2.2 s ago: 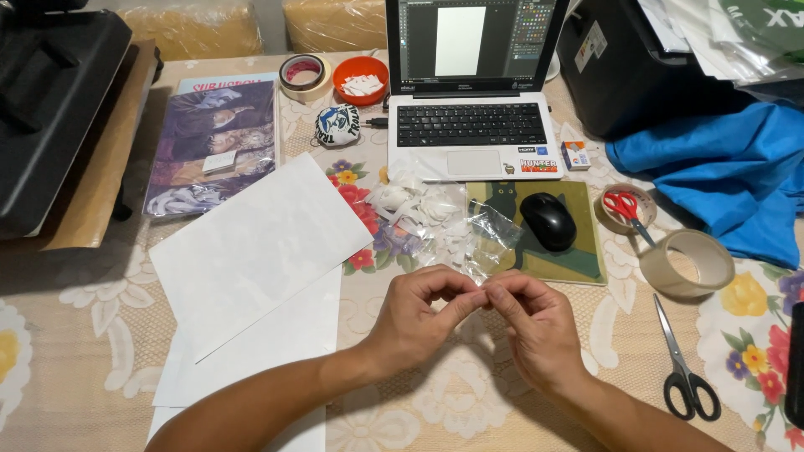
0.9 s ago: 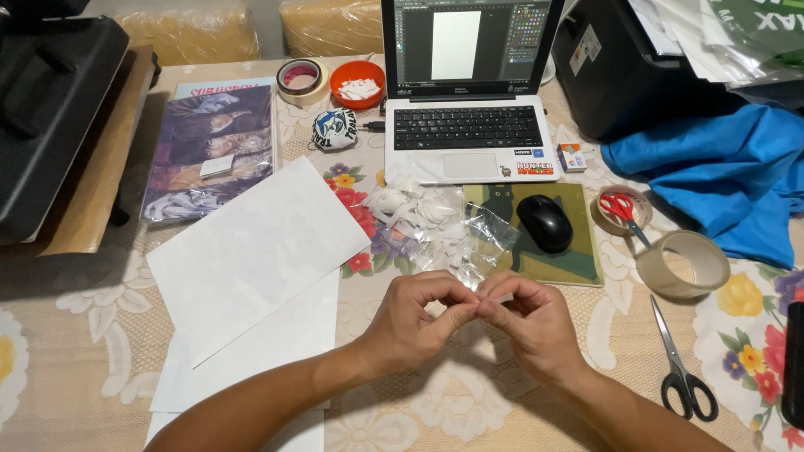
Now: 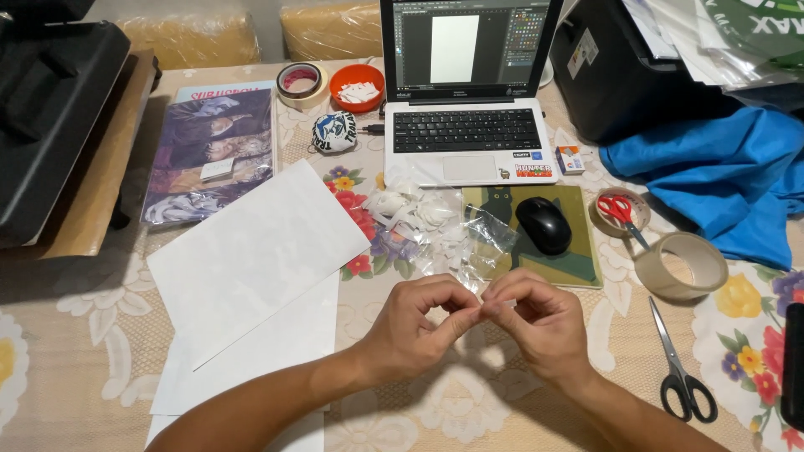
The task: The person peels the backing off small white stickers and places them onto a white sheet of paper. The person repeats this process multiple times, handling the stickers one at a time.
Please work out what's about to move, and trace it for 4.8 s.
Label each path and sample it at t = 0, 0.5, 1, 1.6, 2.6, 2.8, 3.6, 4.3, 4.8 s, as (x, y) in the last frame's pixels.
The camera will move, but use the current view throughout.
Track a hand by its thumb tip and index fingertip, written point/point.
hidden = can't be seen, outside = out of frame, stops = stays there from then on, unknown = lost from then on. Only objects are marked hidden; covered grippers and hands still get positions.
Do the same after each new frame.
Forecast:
white paper sheet: (255, 261) (255, 261) (255, 261) (255, 261) (255, 261) (248, 266) hidden hidden (281, 339)
left hand: (482, 312)/(481, 320) (480, 313)/(485, 319) (481, 323)/(474, 296) (396, 214)/(392, 209) (304, 106)/(301, 106) (271, 197)/(253, 170) (221, 199)/(199, 189) (304, 184)/(288, 179) (322, 191)/(306, 190)
right hand: (485, 308)/(488, 308) (511, 287)/(484, 304) (512, 284)/(493, 304) (506, 272)/(498, 284) (484, 275)/(491, 269) (477, 284)/(482, 280) (445, 332)/(438, 324) (438, 336)/(442, 300) (456, 308)/(466, 295)

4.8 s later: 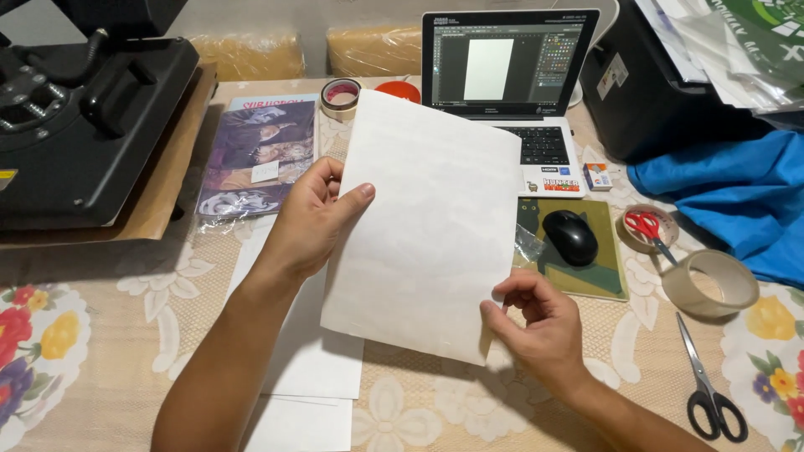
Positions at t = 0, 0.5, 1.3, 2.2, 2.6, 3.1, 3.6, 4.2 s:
white paper sheet: (425, 226) (409, 234) (450, 211) (483, 212) (461, 214) (477, 228) (513, 257) (365, 177)
left hand: (368, 188)/(354, 187) (367, 184)/(357, 183) (457, 295)/(460, 263) (462, 291)/(472, 282) (453, 276)/(459, 252) (452, 280)/(461, 255) (459, 300)/(478, 271) (328, 247)/(335, 229)
right hand: (485, 305)/(496, 293) (479, 311)/(488, 289) (491, 302)/(505, 268) (503, 301)/(496, 305) (522, 308)/(509, 314) (509, 312)/(514, 318) (523, 317)/(514, 318) (535, 298)/(519, 294)

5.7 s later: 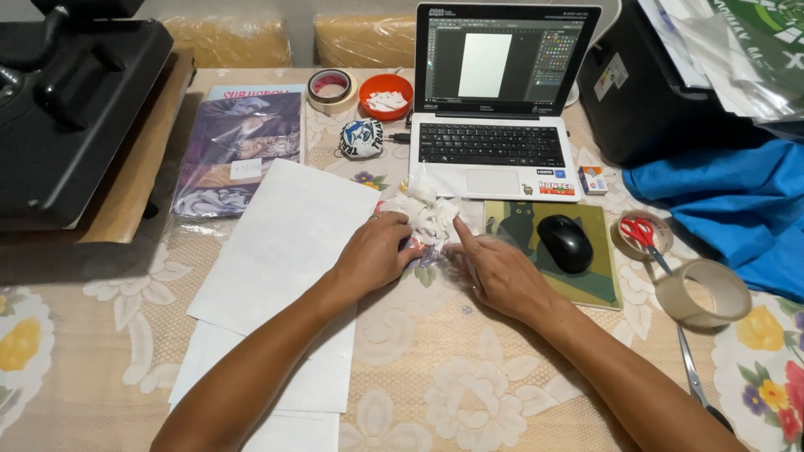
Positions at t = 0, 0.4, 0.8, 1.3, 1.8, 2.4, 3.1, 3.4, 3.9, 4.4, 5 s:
left hand: (418, 254)/(410, 233) (420, 254)/(416, 237) (421, 257)/(418, 238) (424, 260)/(419, 239) (428, 262)/(426, 230) (436, 270)/(435, 229) (438, 273)/(429, 227) (436, 270)/(420, 226) (435, 273)/(414, 222) (429, 276)/(409, 220) (427, 279)/(411, 220)
right hand: (469, 259)/(451, 215) (445, 260)/(447, 207) (450, 255)/(441, 212) (446, 250)/(447, 201) (448, 252)/(442, 201) (448, 254)/(446, 203) (447, 258)/(442, 204) (448, 261)/(439, 206) (452, 262)/(439, 211) (464, 242)/(485, 187) (464, 252)/(493, 193)

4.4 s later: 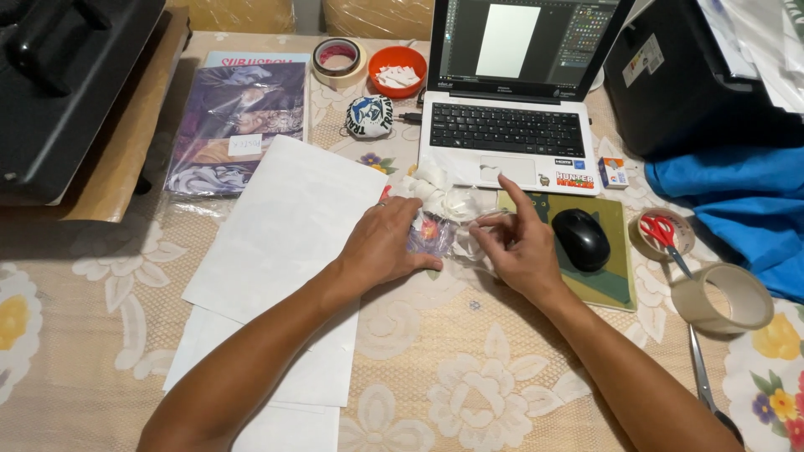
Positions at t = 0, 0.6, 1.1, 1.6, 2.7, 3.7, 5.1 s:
clear plastic bag of white stickers: (443, 211) (448, 214) (445, 213) (443, 211) (448, 217) (458, 217) (458, 217)
left hand: (438, 267)/(419, 206) (436, 271)/(422, 207) (436, 271)/(422, 210) (436, 270)/(423, 211) (436, 270)/(422, 216) (477, 259)/(480, 249) (473, 267)/(485, 238)
right hand: (477, 233)/(504, 175) (476, 244)/(510, 182) (479, 248)/(498, 182) (469, 245)/(480, 183) (502, 252)/(509, 185) (503, 269)/(532, 220) (499, 273)/(526, 240)

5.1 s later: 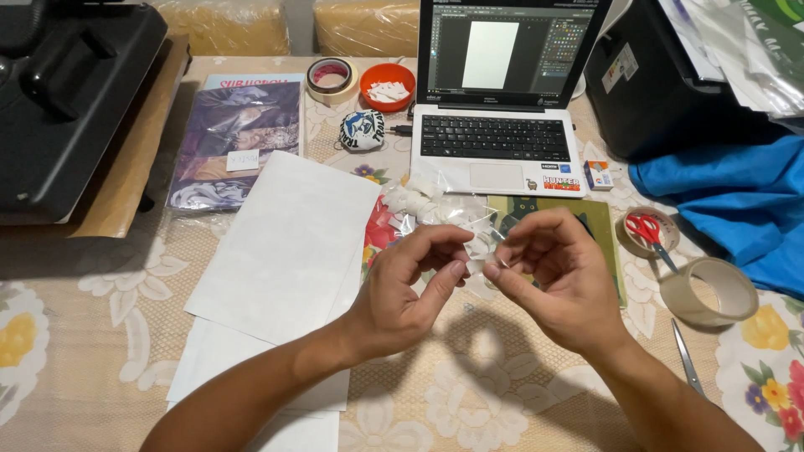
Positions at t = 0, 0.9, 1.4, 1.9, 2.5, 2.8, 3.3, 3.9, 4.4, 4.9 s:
left hand: (460, 267)/(470, 239) (461, 265)/(444, 241) (467, 271)/(445, 246) (469, 272)/(444, 243) (466, 273)/(443, 242) (467, 274)/(442, 245) (467, 273)/(442, 243) (462, 273)/(449, 234) (475, 292)/(457, 241) (467, 276)/(446, 233)
right hand: (486, 273)/(510, 240) (488, 274)/(494, 258) (478, 275)/(492, 262) (478, 275)/(493, 263) (475, 277)/(489, 267) (473, 280)/(492, 269) (475, 279)/(490, 269) (482, 275)/(494, 263) (480, 274)/(501, 262) (480, 274)/(513, 243)

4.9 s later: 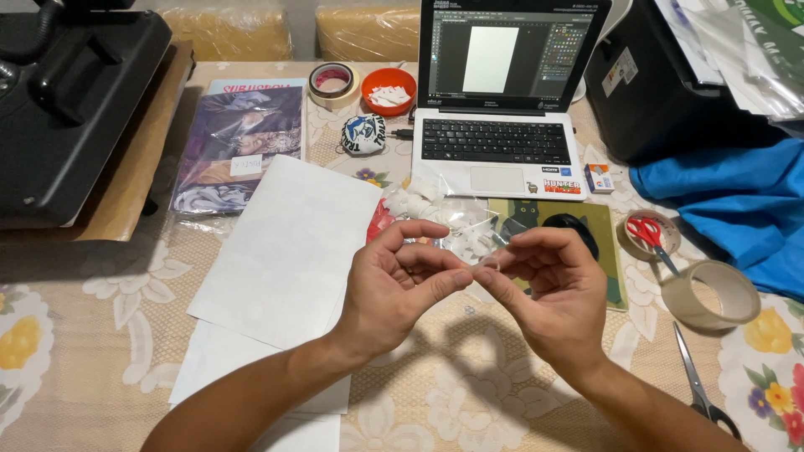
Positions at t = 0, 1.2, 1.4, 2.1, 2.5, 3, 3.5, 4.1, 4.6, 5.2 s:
small white sticker strip: (481, 267) (487, 267) (487, 265) (483, 271) (484, 274) (484, 268) (480, 271) (478, 276) (465, 276) (476, 277)
left hand: (467, 279)/(447, 236) (476, 282)/(478, 258) (473, 277)/(477, 265) (470, 275)/(473, 255) (472, 277)/(477, 271) (475, 280)/(473, 275) (474, 281)/(473, 279) (476, 280)/(473, 284) (479, 293)/(448, 251) (474, 283)/(446, 242)
right hand: (481, 277)/(513, 246) (484, 280)/(504, 262) (486, 277)/(496, 268) (482, 280)/(493, 277) (484, 283)/(493, 276) (483, 280)/(494, 272) (491, 273)/(521, 259) (492, 273)/(514, 255) (488, 275)/(520, 259) (476, 286)/(504, 253)

